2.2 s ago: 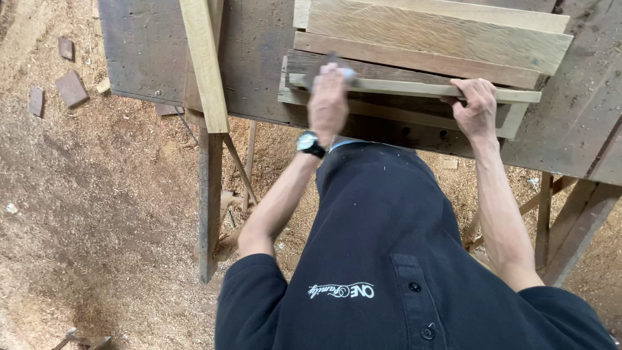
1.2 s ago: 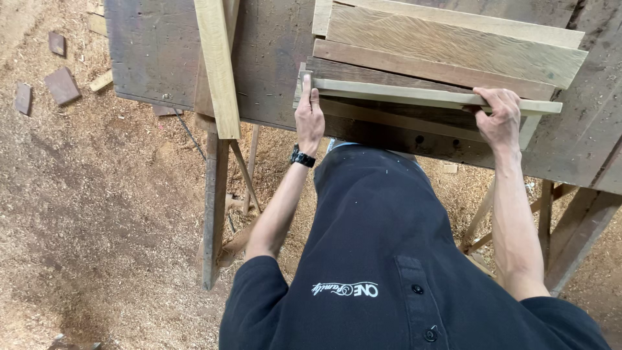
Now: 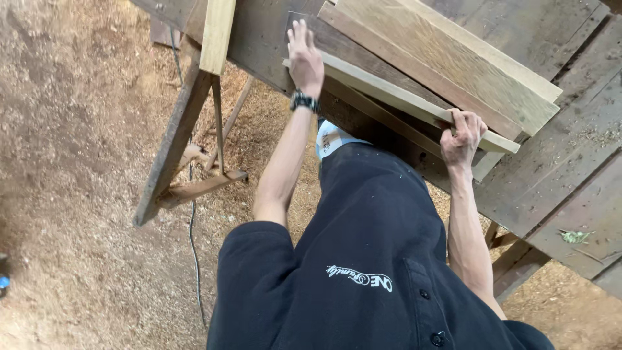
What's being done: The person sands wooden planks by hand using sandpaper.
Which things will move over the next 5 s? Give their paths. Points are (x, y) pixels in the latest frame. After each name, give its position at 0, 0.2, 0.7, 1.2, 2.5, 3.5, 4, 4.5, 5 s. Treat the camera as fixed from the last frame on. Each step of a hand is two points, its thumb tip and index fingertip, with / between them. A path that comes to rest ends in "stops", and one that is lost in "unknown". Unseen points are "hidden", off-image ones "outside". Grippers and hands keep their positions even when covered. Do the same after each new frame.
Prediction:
pale wooden plank: (402, 100) (403, 100) (409, 90) (414, 96) (400, 85) (409, 95) (412, 96) (411, 90) (408, 84)
dark sandpaper sheet: (301, 32) (301, 36) (304, 34) (317, 43) (318, 17) (320, 24) (319, 26) (318, 21) (315, 15)
left hand: (311, 41)/(305, 23) (307, 41)/(302, 23) (315, 42)/(306, 27) (333, 58)/(323, 42) (330, 32)/(321, 11) (329, 32)/(324, 13) (331, 29)/(324, 13) (323, 28)/(320, 16) (325, 33)/(320, 12)
right hand: (452, 131)/(451, 114) (454, 128)/(451, 110) (459, 122)/(457, 103) (410, 97)/(413, 84) (398, 93)/(398, 74) (400, 91)/(399, 75) (395, 86)/(401, 74) (400, 90)/(399, 71) (398, 87)/(399, 69)

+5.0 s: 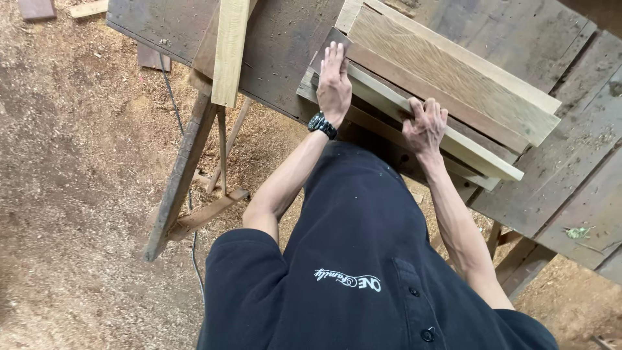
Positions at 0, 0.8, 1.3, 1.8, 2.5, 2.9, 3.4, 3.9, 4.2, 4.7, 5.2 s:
pale wooden plank: (420, 119) (430, 124) (426, 131) (429, 132) (428, 137) (433, 138) (434, 147) (433, 148) (430, 149) (429, 148) (429, 140)
dark sandpaper sheet: (331, 51) (340, 54) (342, 63) (336, 66) (342, 61) (352, 59) (401, 114) (380, 87) (380, 98) (378, 96) (400, 106)
left hand: (341, 68)/(337, 49) (348, 68)/(343, 47) (347, 74)/(344, 52) (343, 69)/(338, 48) (353, 71)/(353, 53) (360, 85)/(371, 69) (386, 118)/(405, 107) (373, 113)/(387, 100) (371, 119)/(386, 105) (364, 108)/(384, 97) (374, 113)/(398, 101)
right hand: (409, 120)/(412, 105) (417, 124)/(418, 111) (415, 128)/(416, 121) (408, 118)/(415, 115) (402, 118)/(411, 113) (402, 118)/(414, 114) (403, 127)/(418, 118) (404, 131)/(424, 118) (400, 132)/(424, 120) (402, 130)/(416, 122) (412, 120)/(420, 114)

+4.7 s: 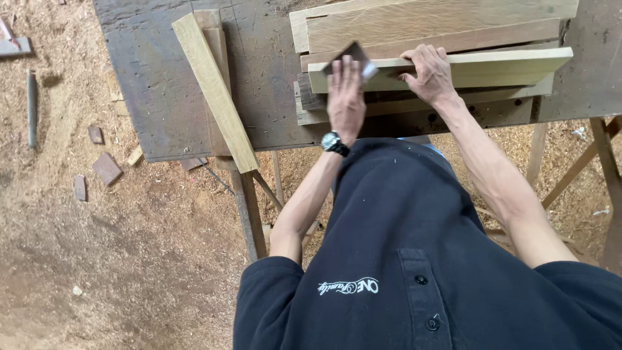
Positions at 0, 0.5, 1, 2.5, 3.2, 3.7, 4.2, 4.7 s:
pale wooden plank: (439, 70) (433, 62) (427, 62) (426, 70) (428, 71) (430, 69) (406, 74) (400, 69)
dark sandpaper sheet: (350, 64) (378, 56) (353, 51) (300, 61) (376, 65) (368, 70) (399, 76) (468, 71)
left hand: (348, 84)/(354, 60) (361, 81)/(370, 53) (362, 71)/(360, 46) (318, 68)/(307, 48) (375, 84)/(379, 60) (356, 78)/(353, 67) (340, 91)/(339, 64) (348, 89)/(340, 79)
right hand: (400, 76)/(406, 57) (402, 59)/(403, 48) (394, 63)/(400, 45) (386, 73)/(402, 59) (396, 72)/(400, 59) (391, 78)/(374, 69) (409, 91)/(408, 80) (453, 90)/(458, 62)

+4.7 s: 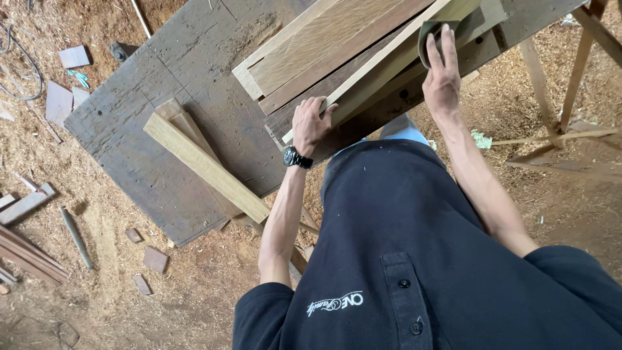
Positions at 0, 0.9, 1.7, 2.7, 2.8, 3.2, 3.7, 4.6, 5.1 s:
pale wooden plank: (374, 70) (379, 80) (384, 81) (382, 85) (382, 84) (380, 83) (380, 79) (377, 85) (375, 83)
dark sandpaper sheet: (437, 43) (429, 21) (358, 67) (356, 82) (370, 65) (362, 66) (352, 86) (408, 23) (439, 4)
left hand: (335, 107)/(325, 102) (338, 113)/(327, 114) (345, 126)/(333, 108) stops
right hand: (432, 64)/(424, 40) (427, 37)/(412, 16) (374, 77)/(355, 80) (366, 92)/(351, 94) (380, 81)/(364, 86) (371, 83)/(356, 75) (356, 106)/(357, 108) (393, 40)/(392, 48) (426, 7)/(423, 13)

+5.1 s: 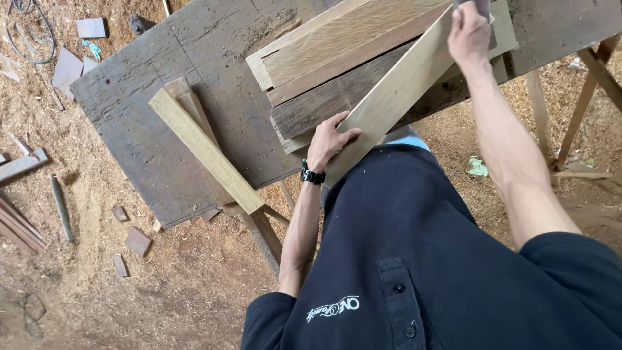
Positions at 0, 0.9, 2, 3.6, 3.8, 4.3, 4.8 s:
pale wooden plank: (398, 87) (408, 79) (411, 79) (410, 84) (415, 82) stops
dark sandpaper sheet: (471, 9) (440, 6) outside (462, 0) (437, 17) outside outside
left hand: (362, 128)/(348, 106) (362, 131)/(349, 111) (363, 131)/(351, 111) (370, 128)/(358, 106) stops
right hand: (457, 11)/(453, 18) (430, 35)/(439, 49) (459, 26)/(459, 39) (453, 22)/(449, 38) (433, 39)/(428, 55) (459, 18)/(453, 29) outside/(469, 2)

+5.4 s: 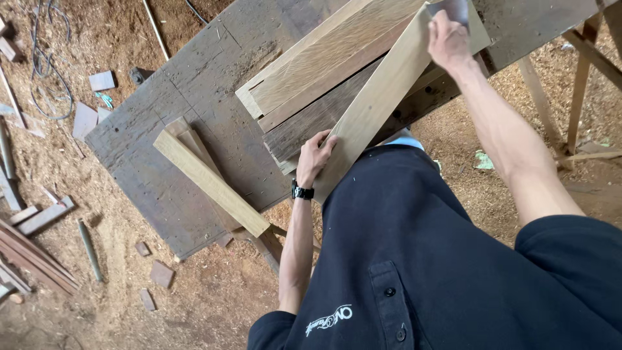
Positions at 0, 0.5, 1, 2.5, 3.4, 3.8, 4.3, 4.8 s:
pale wooden plank: (381, 97) (378, 104) (376, 99) (364, 86) (362, 92) (362, 89) (359, 93) (356, 95)
dark sandpaper sheet: (448, 13) (444, 17) (387, 48) (377, 72) (436, 13) (360, 73) (342, 95) (356, 74)
left hand: (333, 140)/(328, 133) (334, 142)/(329, 135) (333, 140)/(328, 133) (327, 122)/(328, 113) (331, 130)/(337, 116) (330, 132)/(334, 116) (330, 137)/(331, 120) (327, 136)/(330, 120)
right hand: (427, 31)/(427, 41) (427, 36)/(425, 40) (391, 68)/(390, 71) (375, 85)/(376, 94) (410, 30)/(413, 30) (362, 91)/(360, 90) (347, 106)/(345, 107) (357, 91)/(356, 89)

